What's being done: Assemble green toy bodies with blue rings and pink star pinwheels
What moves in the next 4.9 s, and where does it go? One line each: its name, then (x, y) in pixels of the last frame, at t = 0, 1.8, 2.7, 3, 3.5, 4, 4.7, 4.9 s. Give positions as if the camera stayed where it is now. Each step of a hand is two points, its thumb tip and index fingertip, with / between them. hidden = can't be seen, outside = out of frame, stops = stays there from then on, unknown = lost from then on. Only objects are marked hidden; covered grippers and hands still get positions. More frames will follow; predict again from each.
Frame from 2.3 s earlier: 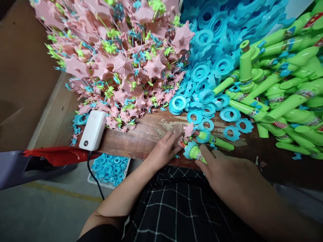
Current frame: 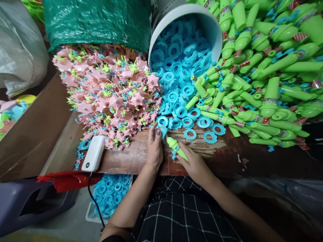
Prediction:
green toy body: (177, 149) (188, 149) (194, 157) (194, 157) (194, 157) (190, 148) (199, 148) (199, 148)
blue ring: (163, 132) (180, 141) (185, 153) (184, 153) (184, 153) (180, 147) (189, 143) (189, 143)
pink star pinwheel: hidden (166, 125) (173, 146) (173, 146) (173, 147) (170, 145) (179, 135) (179, 135)
green toy body: hidden hidden hidden hidden hidden hidden (207, 91) (184, 137)
blue ring: hidden hidden (156, 132) (156, 132) (156, 132) (156, 132) (153, 138) (150, 136)
left hand: (158, 130)/(157, 122) (166, 132)/(164, 116) (172, 148)/(174, 138) (172, 148)/(175, 138) (172, 149)/(175, 138) (175, 150)/(173, 134) (158, 137)/(154, 134) (143, 130)/(147, 127)
right hand: (179, 154)/(176, 141) (186, 155)/(184, 146) (193, 161)/(191, 152) (192, 160)/(190, 151) (193, 159)/(190, 150) (191, 152)/(189, 146) (200, 96)/(203, 84) (184, 142)/(189, 137)

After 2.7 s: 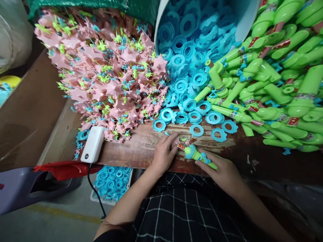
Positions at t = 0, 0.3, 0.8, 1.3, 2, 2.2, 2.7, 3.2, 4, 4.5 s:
green toy body: (200, 157) (200, 156) (201, 156) (197, 147) (208, 146) stops
blue ring: (190, 152) (190, 151) (190, 151) (186, 145) (197, 140) stops
pink star pinwheel: (177, 143) (177, 143) (177, 143) (174, 141) (186, 131) stops
green toy body: hidden hidden hidden hidden (228, 80) (194, 136) (183, 162) (182, 149) (185, 150) (190, 149)
blue ring: (159, 126) (159, 126) (159, 126) (159, 126) (155, 133) (153, 131) (177, 153) (174, 140) (177, 143) (182, 142)
left hand: (175, 144)/(179, 133) (176, 145)/(180, 134) (176, 145)/(180, 134) (179, 147)/(178, 130) (162, 132)/(158, 128) (145, 124)/(150, 120) (174, 143)/(174, 123) (155, 105)/(157, 106) (148, 104)/(153, 96) (156, 148)/(163, 141)
right hand: (198, 161)/(196, 149) (198, 159)/(195, 149) (198, 158)/(196, 148) (197, 150)/(195, 143) (217, 87)/(223, 71) (193, 143)/(201, 137) (179, 170)/(174, 166) (175, 157)/(176, 154) (180, 156)/(181, 151) (185, 155)/(185, 153)

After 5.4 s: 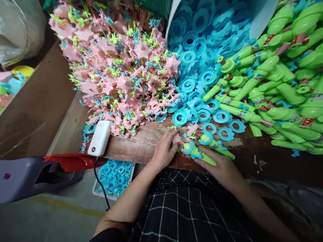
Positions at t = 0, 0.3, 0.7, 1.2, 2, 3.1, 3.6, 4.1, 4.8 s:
blue ring: hidden hidden hidden hidden hidden (178, 120) (177, 116) (173, 122) (197, 142)
left hand: (177, 143)/(181, 131) (176, 143)/(179, 130) (175, 142)/(179, 129) (175, 142)/(178, 128) (177, 142)/(177, 127) (183, 124)/(184, 110) (179, 122)/(180, 106) (167, 113)/(178, 110) (195, 129)/(196, 115)
right hand: (197, 158)/(196, 146) (197, 157)/(196, 145) (199, 156)/(197, 143) (201, 154)/(196, 141) (207, 152)/(200, 145) unknown

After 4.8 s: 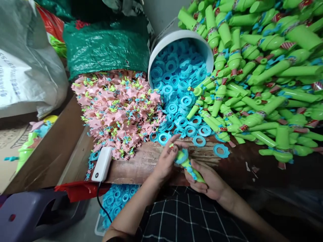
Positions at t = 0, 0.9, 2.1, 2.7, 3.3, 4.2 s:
green toy body: (189, 167) (190, 154) (201, 158) (200, 161) (181, 148) (188, 161)
blue ring: (182, 156) (182, 146) (194, 153) (192, 156) (176, 147) (181, 158)
pink star pinwheel: hidden (147, 137) (180, 149) (182, 153) (178, 154) (172, 156)
left hand: (176, 145)/(177, 132) (143, 125)/(141, 113) (181, 155)/(186, 144) (184, 154)/(187, 144) (178, 153)/(183, 140) (164, 144)/(167, 130)
right hand: (189, 160)/(186, 167) (190, 154)/(188, 155) (202, 165)/(201, 160) (204, 170)/(202, 160) (198, 158)/(198, 160) (194, 167)/(192, 163)

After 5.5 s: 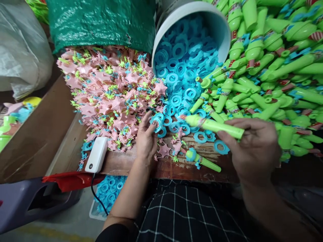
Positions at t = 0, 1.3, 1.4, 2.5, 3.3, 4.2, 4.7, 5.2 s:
green toy body: (203, 161) (203, 161) (203, 161) (203, 161) (203, 161) (199, 147) (295, 189) hidden
blue ring: (191, 155) (191, 155) (191, 155) (191, 155) (191, 155) (195, 145) (313, 184) hidden
pink star pinwheel: (177, 147) (177, 147) (177, 147) (177, 147) (177, 147) (179, 136) outside hidden
green toy body: hidden (192, 174) (191, 168) (196, 166) (187, 160) (193, 157) (256, 186) hidden
blue ring: (156, 124) (180, 162) (182, 161) (188, 162) (182, 158) (186, 156) (257, 171) hidden
pink star pinwheel: (164, 150) (164, 148) (166, 150) (175, 153) (175, 153) (169, 153) (257, 150) hidden
left hand: (156, 123)/(154, 112) (166, 152)/(168, 136) (164, 160)/(171, 147) (173, 158)/(176, 144) (172, 160)/(176, 143) (169, 136)/(170, 128) (167, 139)/(169, 128) (172, 138)/(175, 128)

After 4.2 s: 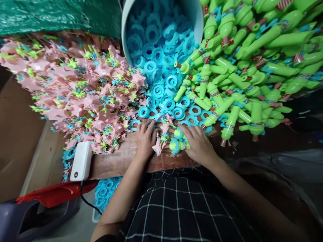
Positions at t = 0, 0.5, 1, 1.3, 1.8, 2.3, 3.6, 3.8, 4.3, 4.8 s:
green toy body: (184, 135) (269, 158) hidden hidden hidden hidden hidden hidden hidden hidden
blue ring: (179, 133) (283, 150) hidden hidden hidden hidden hidden hidden hidden hidden
pink star pinwheel: (165, 128) (310, 128) hidden hidden hidden hidden hidden hidden hidden hidden
green toy body: (181, 145) (238, 161) hidden hidden hidden hidden hidden hidden hidden hidden
blue ring: (175, 146) (238, 147) hidden hidden hidden hidden hidden hidden hidden hidden
pink star pinwheel: (158, 146) (238, 128) hidden hidden hidden hidden hidden hidden hidden hidden
green toy body: (218, 112) (218, 112) (218, 112) (212, 112) (173, 141) (178, 145) (193, 145) (195, 146) (196, 150) (193, 149)
blue ring: hidden (150, 129) (154, 128) (153, 132) (156, 128) (171, 138) (184, 140) (186, 141) (186, 146) (184, 145)
pink star pinwheel: hidden (169, 119) (169, 119) (169, 119) (169, 119) (169, 119) (168, 132) (172, 136) (173, 140) (170, 140)
left hand: (155, 129)/(156, 120) (154, 132)/(155, 120) (158, 131)/(160, 120) (158, 131)/(158, 122) (147, 116)/(155, 110) (172, 134)/(166, 120) (164, 130)/(165, 123) (175, 139)/(173, 128) (173, 142)/(175, 130) (171, 141)/(174, 130)
right hand: (190, 143)/(179, 126) (242, 156)/(224, 139) unknown

